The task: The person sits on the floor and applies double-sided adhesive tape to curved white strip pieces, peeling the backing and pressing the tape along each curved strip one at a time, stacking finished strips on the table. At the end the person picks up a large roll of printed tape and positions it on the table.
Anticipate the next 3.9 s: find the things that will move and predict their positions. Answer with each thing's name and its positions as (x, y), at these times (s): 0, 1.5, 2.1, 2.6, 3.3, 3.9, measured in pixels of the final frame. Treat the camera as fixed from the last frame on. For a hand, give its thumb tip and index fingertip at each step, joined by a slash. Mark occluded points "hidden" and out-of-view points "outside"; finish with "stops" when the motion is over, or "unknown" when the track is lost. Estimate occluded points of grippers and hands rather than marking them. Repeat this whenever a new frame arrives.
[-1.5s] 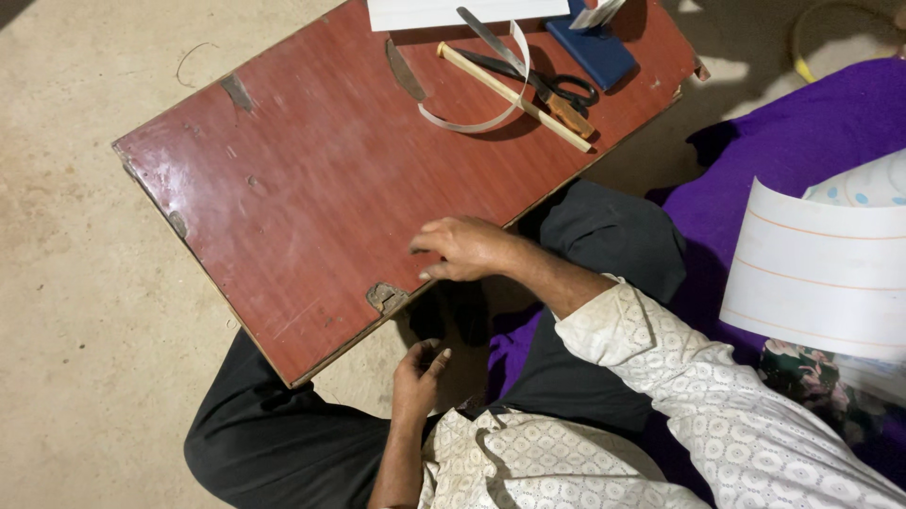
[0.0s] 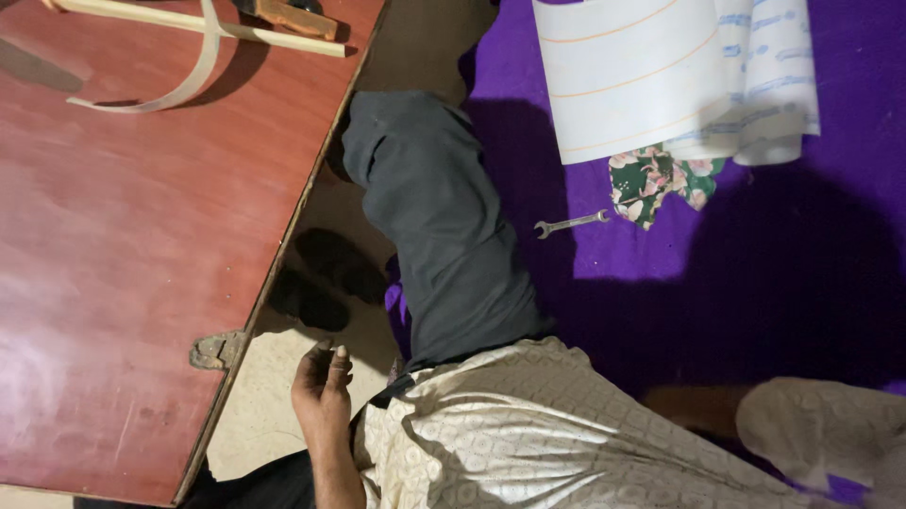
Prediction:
large white tape roll with blue print: (760, 82) (745, 80) (743, 117) (577, 182) (115, 364) outside
left hand: (340, 351)/(332, 343) (328, 357)/(320, 349) (334, 353)/(327, 347) (341, 344)/(333, 334) (311, 346)/(299, 336) (304, 354)/(288, 346)
right hand: (627, 453)/(635, 448) (672, 53)/(766, 4) (705, 79)/(733, 65) unknown

